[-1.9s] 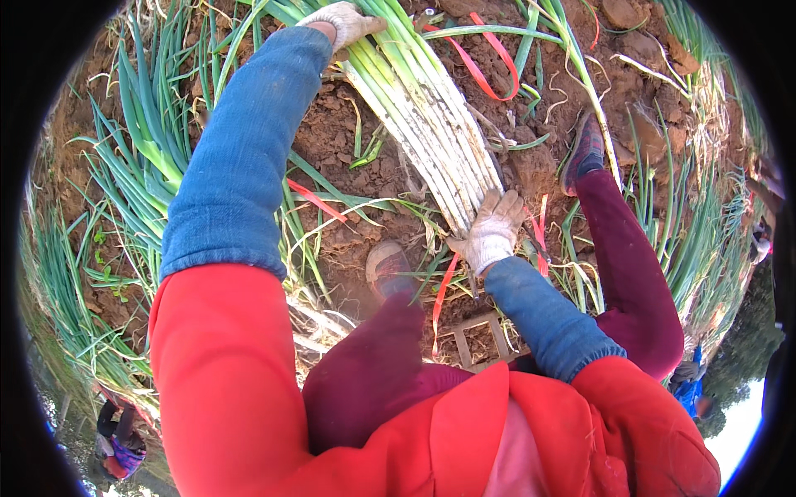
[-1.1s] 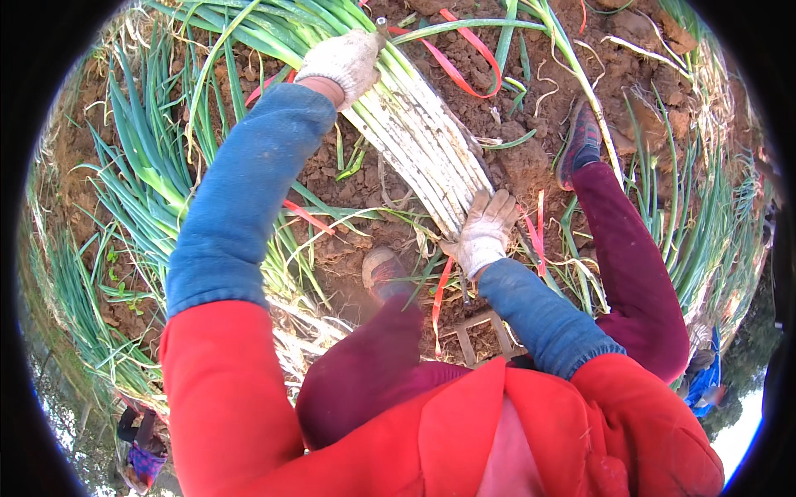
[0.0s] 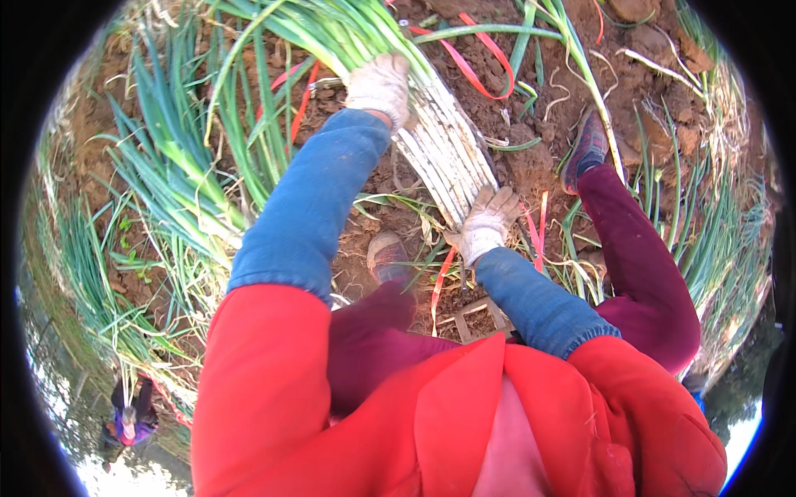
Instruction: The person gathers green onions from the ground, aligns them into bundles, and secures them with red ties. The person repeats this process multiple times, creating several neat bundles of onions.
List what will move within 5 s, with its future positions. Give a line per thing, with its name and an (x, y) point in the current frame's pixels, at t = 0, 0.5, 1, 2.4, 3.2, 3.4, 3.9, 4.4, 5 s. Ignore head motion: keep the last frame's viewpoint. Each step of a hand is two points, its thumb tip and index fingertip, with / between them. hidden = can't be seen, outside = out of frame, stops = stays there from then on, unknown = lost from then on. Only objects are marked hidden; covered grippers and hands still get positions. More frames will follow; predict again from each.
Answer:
handful of green onions: (187, 174) (187, 174) (248, 228) (226, 249) (247, 260) (246, 261) (256, 264) (269, 270) (278, 253)
few thin green onions: hidden hidden (288, 237) (311, 291) (302, 330) (307, 308) (307, 469) stops
left hand: (409, 113)/(394, 63) (294, 295)/(292, 296) (302, 285)/(306, 277) (355, 296)/(345, 290) (322, 289)/(324, 280) (328, 268)/(323, 260) (291, 347)/(292, 330) (390, 385)/(346, 351) (389, 376)/(373, 351)
right hand: (447, 235)/(491, 186) (461, 217)/(486, 183) (436, 246)/(428, 199) (320, 392)/(316, 367) (320, 405)/(326, 389) (329, 412)/(332, 386) (376, 369)/(363, 359) (362, 348)/(352, 343) (342, 354)/(341, 347)

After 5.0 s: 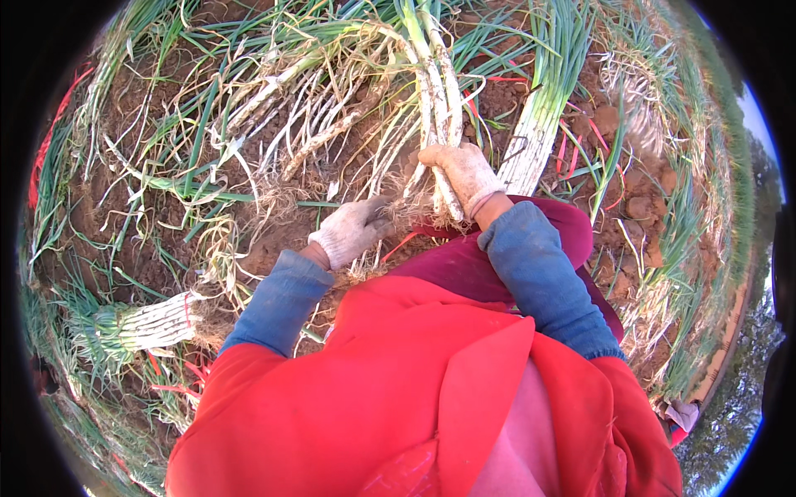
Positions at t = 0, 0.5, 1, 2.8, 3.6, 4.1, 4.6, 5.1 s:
handful of green onions: (435, 87) (459, 75) (477, 70) hidden (577, 108) (558, 123) (556, 118) (560, 127)
left hand: (382, 236)/(380, 210) (454, 212)/(459, 188) (460, 142)/(481, 142) (395, 85)/(390, 75) (587, 147)/(590, 165) (554, 156)/(559, 159) (538, 103)/(527, 112) (532, 78)/(521, 75)
right hand: (428, 158)/(420, 158) (462, 121)/(448, 132) (489, 116)/(478, 127) unknown

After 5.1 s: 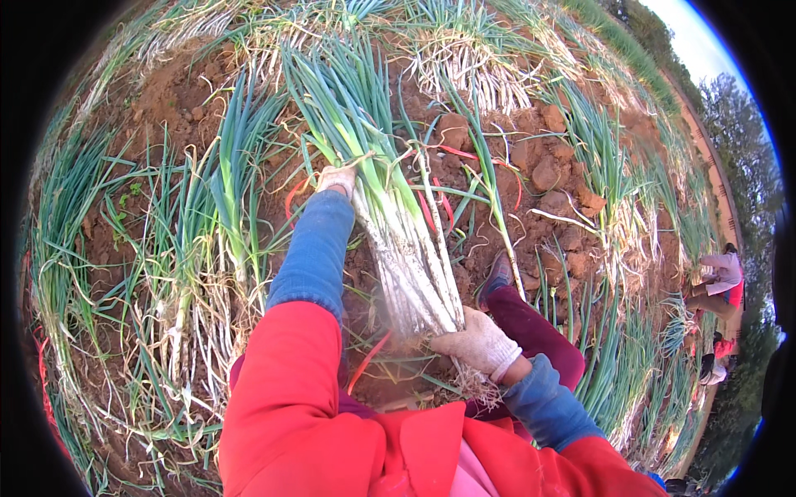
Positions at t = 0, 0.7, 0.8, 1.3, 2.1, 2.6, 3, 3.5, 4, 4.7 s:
handful of green onions: (392, 211) (432, 224) (522, 248) (521, 314) (463, 255) (391, 153) (390, 193) (393, 207) (271, 229) (271, 229)
few thin green onions: hidden hidden hidden hidden hidden hidden hidden hidden (323, 305) (295, 288)
left hand: (349, 171)/(342, 173) (376, 192)/(368, 197) (406, 272)/(404, 269) (111, 323)/(100, 308) (378, 161)/(428, 159) (368, 102)/(375, 106) (365, 168)/(354, 170) (399, 222)/(404, 212) (327, 343)/(314, 345) (330, 335)/(311, 335)
right hand: (434, 343)/(431, 325) (440, 341)/(437, 336) (439, 333)/(439, 334) (443, 311)/(442, 319) (476, 353)/(467, 349) (408, 276)/(406, 269) (395, 313)/(404, 308) (389, 321)/(410, 320) (401, 320)/(421, 313) (464, 324)/(462, 316)

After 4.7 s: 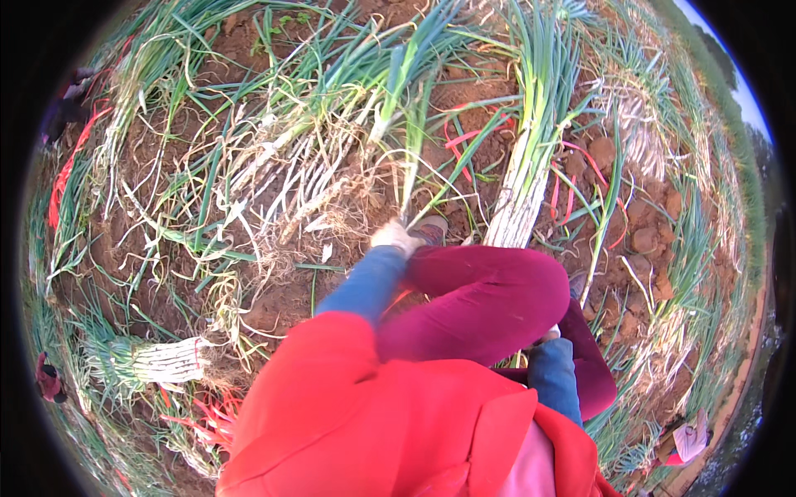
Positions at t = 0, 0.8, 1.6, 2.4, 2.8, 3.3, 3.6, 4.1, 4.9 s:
few thin green onions: (413, 180) (350, 246) (350, 246) (350, 246) (350, 246) hidden hidden hidden hidden
bunch of thick green onions: (383, 118) (383, 118) (436, 133) (436, 132) (441, 137) (413, 162) (420, 140) (419, 126) (410, 123)
left hand: (415, 239)/(395, 229) (336, 197)/(331, 191) (371, 180)/(370, 174) (245, 186)/(243, 178) (305, 203)/(298, 204) (360, 232)/(364, 228) (315, 256)/(323, 243) (338, 212)/(348, 217) (309, 213)/(315, 198)
right hand: (523, 307)/(524, 300) (509, 301)/(513, 293) (405, 149)/(403, 159) (404, 155)/(406, 164) (403, 161)/(402, 168) (386, 185)/(383, 188) (392, 153)/(389, 157) (388, 114)/(384, 119) (381, 104)/(382, 115)

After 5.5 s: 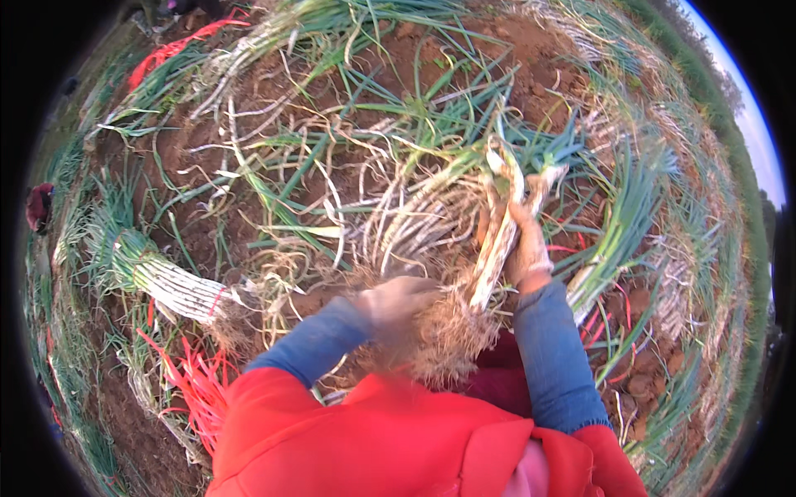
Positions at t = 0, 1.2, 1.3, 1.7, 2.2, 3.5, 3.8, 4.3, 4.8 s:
bunch of thick green onions: (516, 205) (648, 464) (635, 487) outside hidden hidden hidden hidden hidden
single green onion: hidden hidden hidden hidden hidden (489, 207) (502, 209) (534, 208) (536, 213)
left hand: (434, 304)/(437, 288) (616, 251)/(616, 250) (646, 280)/(643, 279) (612, 408)/(607, 402) (424, 153)/(419, 158) (439, 280)/(440, 256) (434, 323)/(452, 281) (394, 287)/(393, 278) (474, 286)/(485, 278)
right hand: (516, 203)/(498, 204) outside outside outside outside (451, 232)/(439, 239) (485, 227)/(474, 237) (522, 211)/(507, 220) (542, 224)/(521, 228)

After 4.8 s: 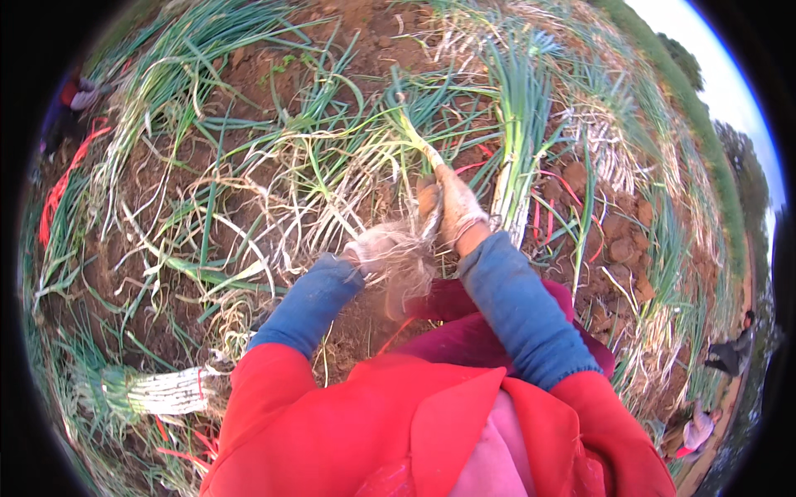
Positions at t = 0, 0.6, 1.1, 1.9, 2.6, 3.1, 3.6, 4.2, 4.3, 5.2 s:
single green onion: (429, 155) (666, 297) hidden hidden hidden hidden hidden hidden hidden hidden
long single green onion: (587, 261) (587, 261) (587, 261) (583, 247) (699, 288) (462, 171) (451, 182) (417, 170) (421, 156) (459, 135)
loose bunch of thin green onions: (348, 186) (348, 186) (348, 186) (348, 186) (348, 186) (348, 186) (348, 186) (374, 208) (372, 192) (346, 186)
left hand: (409, 252)/(416, 239) (354, 263)/(353, 258) (357, 225)/(353, 222) (317, 335)/(306, 317) (321, 216)/(307, 204) (272, 183)/(245, 195) (311, 182)/(286, 180) (383, 201)/(378, 200) (379, 177)/(379, 179) (379, 218)/(366, 216)
right hand: (439, 163)/(422, 177) (674, 399)/(681, 401) outside (555, 312)/(567, 308) (694, 262)/(685, 257) (449, 266)/(451, 274) (439, 252)/(434, 263) (394, 195)/(392, 206) (400, 166)/(389, 176) (476, 191)/(465, 187)

